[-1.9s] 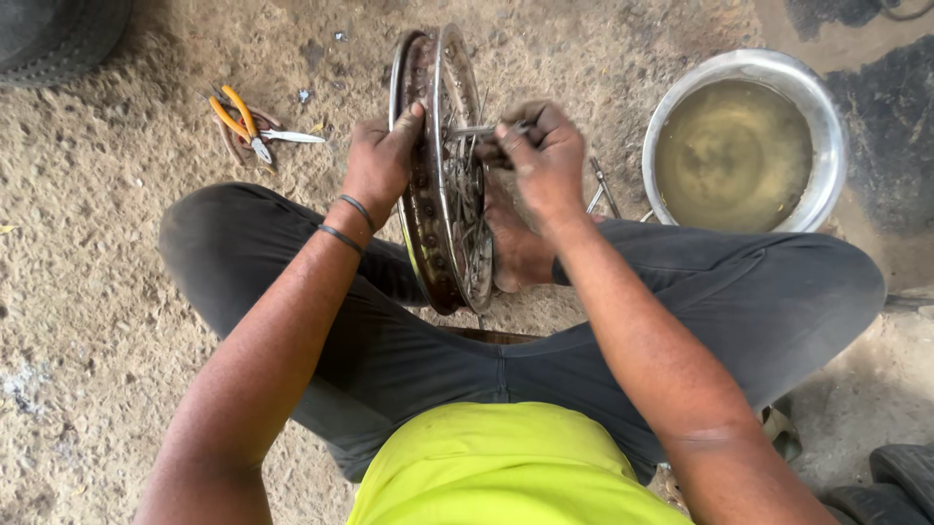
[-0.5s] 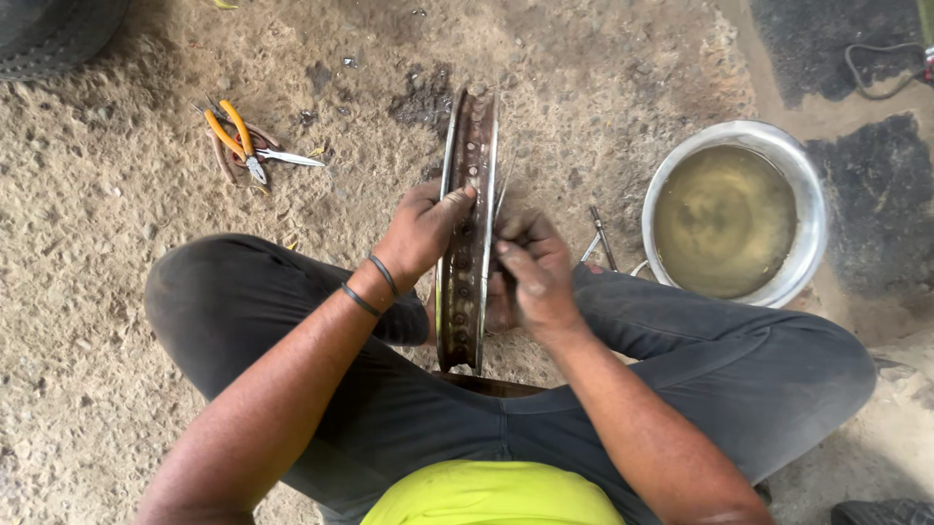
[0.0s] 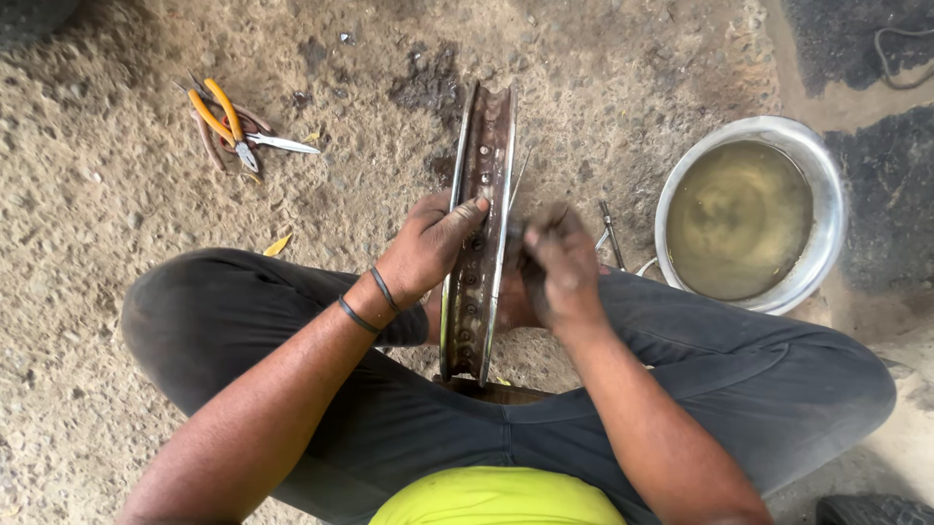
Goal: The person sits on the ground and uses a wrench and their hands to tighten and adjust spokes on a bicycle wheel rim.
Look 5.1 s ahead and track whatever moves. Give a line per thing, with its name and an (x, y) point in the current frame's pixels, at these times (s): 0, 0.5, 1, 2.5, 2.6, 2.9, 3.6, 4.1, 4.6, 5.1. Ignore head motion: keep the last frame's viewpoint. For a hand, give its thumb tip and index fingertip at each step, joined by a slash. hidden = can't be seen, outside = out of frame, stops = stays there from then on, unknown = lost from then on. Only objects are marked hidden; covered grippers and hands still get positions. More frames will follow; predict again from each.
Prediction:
rusty spoked metal wheel rim: (479, 233) (479, 234) (505, 250) (499, 245) (498, 242) (501, 242) (493, 243) (491, 244) (483, 238) (489, 248)
small steel wrench: hidden hidden hidden (535, 253) (539, 251) (549, 244) (536, 268) (526, 287) (541, 239) (501, 226)
left hand: (482, 206)/(487, 232) (481, 208)/(466, 164) (525, 243)/(476, 168) (515, 225)/(508, 232) (513, 225)/(497, 251) (512, 228)/(492, 254) (504, 215)/(501, 237) (502, 219)/(501, 237) (487, 216)/(488, 226) (513, 228)/(507, 176)
right hand: (524, 229)/(534, 227) (516, 192)/(497, 200) (510, 190)/(491, 200) (522, 259)/(509, 248) (519, 254)/(506, 247) (541, 251)/(525, 236) (526, 246)/(518, 231) (522, 265)/(521, 256) (559, 246)/(548, 225) (498, 205)/(503, 190)

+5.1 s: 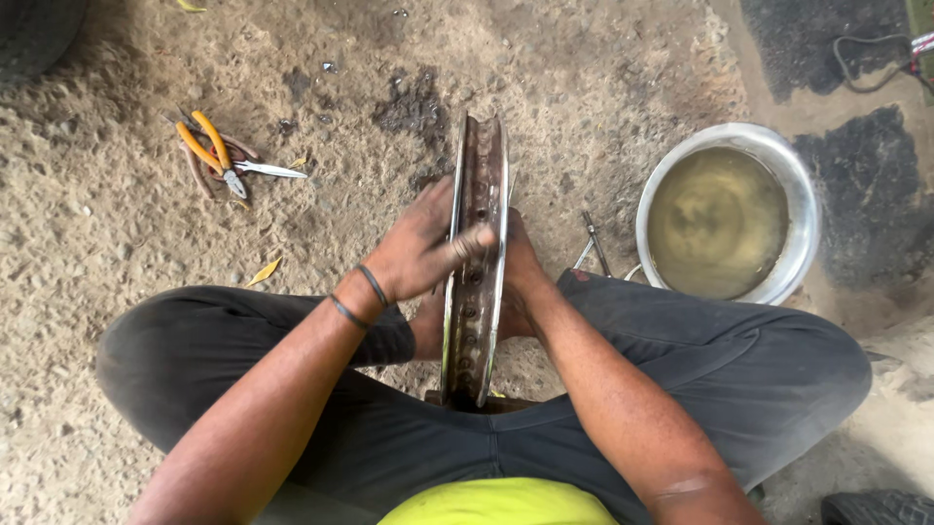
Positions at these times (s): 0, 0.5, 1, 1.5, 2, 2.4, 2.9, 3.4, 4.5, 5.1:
rusty spoked metal wheel rim: (476, 260) (469, 256) (494, 266) (493, 266) (481, 256) (479, 257) (477, 255) (476, 253) (482, 263) (489, 265)
small steel wrench: (484, 236) (438, 223) (381, 207) (462, 249) (522, 280) (533, 237) (517, 284) (530, 247) (398, 259) hidden
left hand: (496, 237)/(488, 189) (463, 313)/(437, 307) (381, 247)/(396, 235) (502, 246)/(469, 221) (488, 246)/(491, 257) (483, 241)/(489, 254) (481, 238)/(485, 253) (480, 245)/(481, 236) (384, 279)/(403, 271) (488, 230)/(457, 208)
right hand: (483, 218)/(488, 204) (478, 222)/(466, 222) (572, 206)/(556, 210) (531, 257)/(535, 218) (514, 259)/(516, 244) (539, 237)/(541, 237) (517, 298)/(526, 286) (540, 254)/(523, 246) (535, 213)/(525, 216) (541, 256)/(542, 233)

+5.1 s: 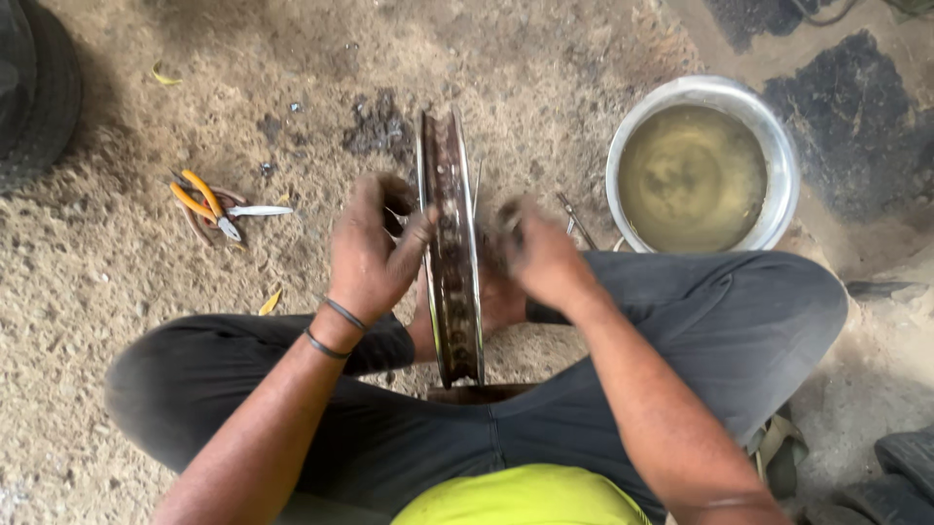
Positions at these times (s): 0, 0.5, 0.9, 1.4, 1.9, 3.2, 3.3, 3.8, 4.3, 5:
small steel wrench: hidden hidden hidden (495, 223) hidden (423, 293) (416, 283) (526, 237) (504, 253) (482, 270)
left hand: (433, 210)/(404, 197) (453, 233)/(449, 223) (451, 230)/(448, 240) (448, 230)/(460, 240) (445, 240)/(422, 178) (429, 305)/(425, 322) (408, 297)/(408, 322) (489, 281)/(462, 287) (446, 231)/(438, 229) (446, 232)/(457, 241)
right hand: (508, 234)/(506, 213) (465, 253)/(454, 239) (461, 250)/(453, 238) (506, 226)/(510, 221) (467, 216)/(451, 221) (466, 224)/(454, 215) (472, 218)/(461, 206) (523, 216)/(503, 211) (467, 255)/(452, 246) (487, 279)/(472, 263)

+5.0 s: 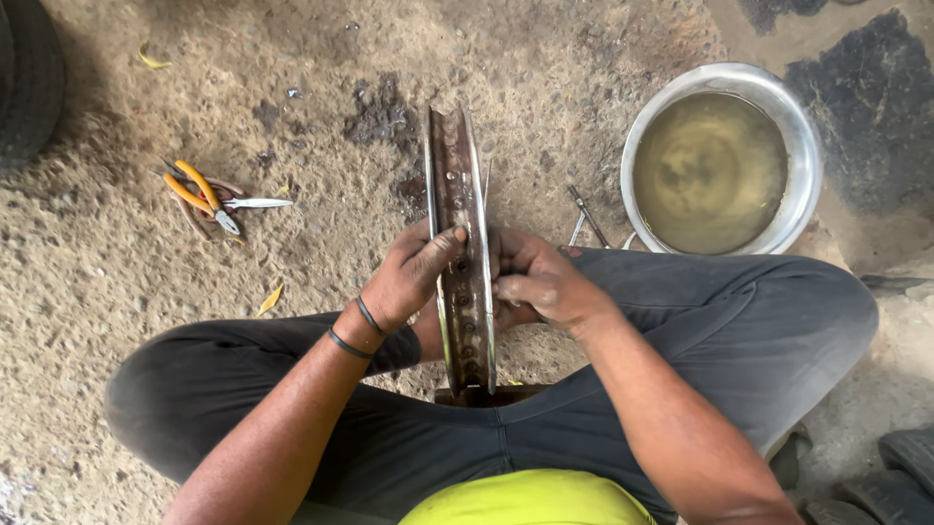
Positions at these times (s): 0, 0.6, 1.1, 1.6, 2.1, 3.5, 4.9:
small steel wrench: (496, 277) (512, 236) (472, 262) (431, 288) (476, 229) hidden hidden
left hand: (458, 237)/(469, 245) (460, 236)/(466, 246) (449, 275)/(433, 254) (421, 306)/(447, 262) (416, 271)/(438, 262) (467, 247)/(457, 248) (489, 240)/(466, 177)
right hand: (501, 286)/(486, 269) (532, 242)/(531, 224) (466, 226)/(456, 221) (487, 219)/(478, 216) (511, 249)/(488, 238) (471, 250)/(462, 227) (471, 230)/(461, 231)

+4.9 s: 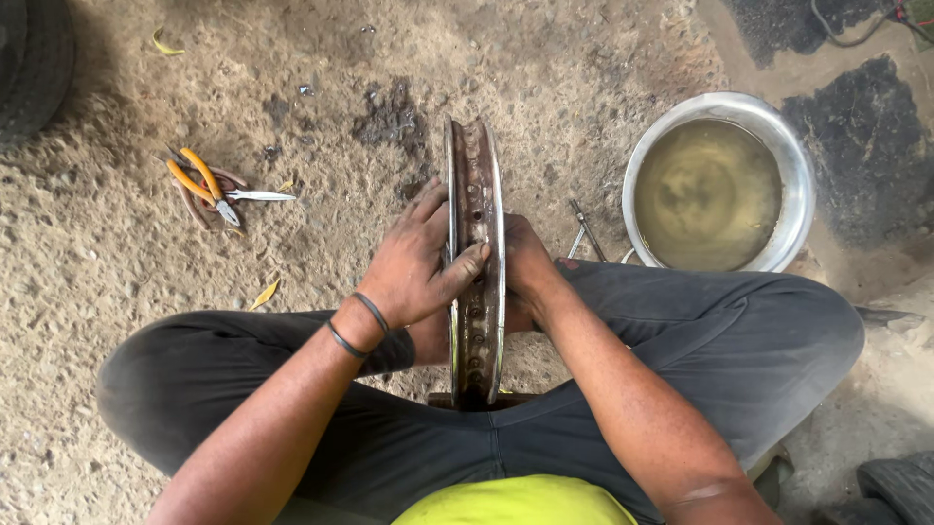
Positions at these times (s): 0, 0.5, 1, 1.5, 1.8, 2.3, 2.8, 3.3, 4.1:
small steel wrench: hidden (435, 280) (513, 260) hidden hidden hidden hidden (438, 292) (528, 256)
left hand: (498, 245)/(478, 182) (432, 296)/(452, 279) (481, 303)/(485, 274) (464, 242)/(453, 233) (474, 249)/(481, 259) (469, 248)/(481, 258) (484, 262)/(454, 178) (439, 303)/(453, 289) (475, 291)/(478, 273)
right hand: (475, 236)/(465, 237) (483, 227)/(470, 222) (507, 267)/(490, 260) (479, 267)/(467, 256) (509, 267)/(507, 255) (510, 303)/(502, 292) (480, 225)/(469, 213) (486, 222)/(474, 221) (545, 252)/(521, 252)

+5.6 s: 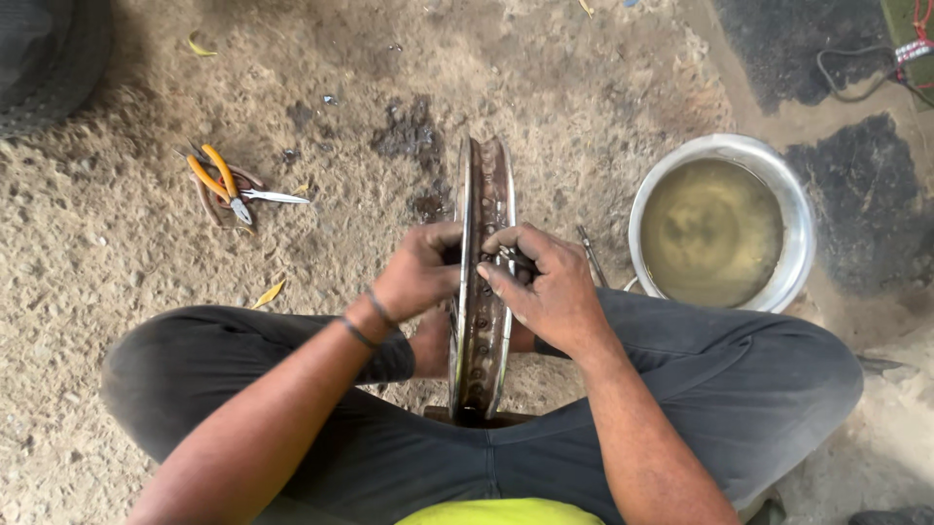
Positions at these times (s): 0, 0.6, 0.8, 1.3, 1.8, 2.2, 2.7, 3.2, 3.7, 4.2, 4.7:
left hand: (486, 275)/(485, 257) (484, 266)/(487, 236) (488, 274)/(497, 255) (486, 280)/(491, 263) (484, 278)/(490, 246) (490, 275)/(489, 263) (485, 278)/(491, 260) (481, 273)/(484, 246) (482, 272)/(483, 254) (482, 279)/(491, 261) (484, 276)/(489, 250)

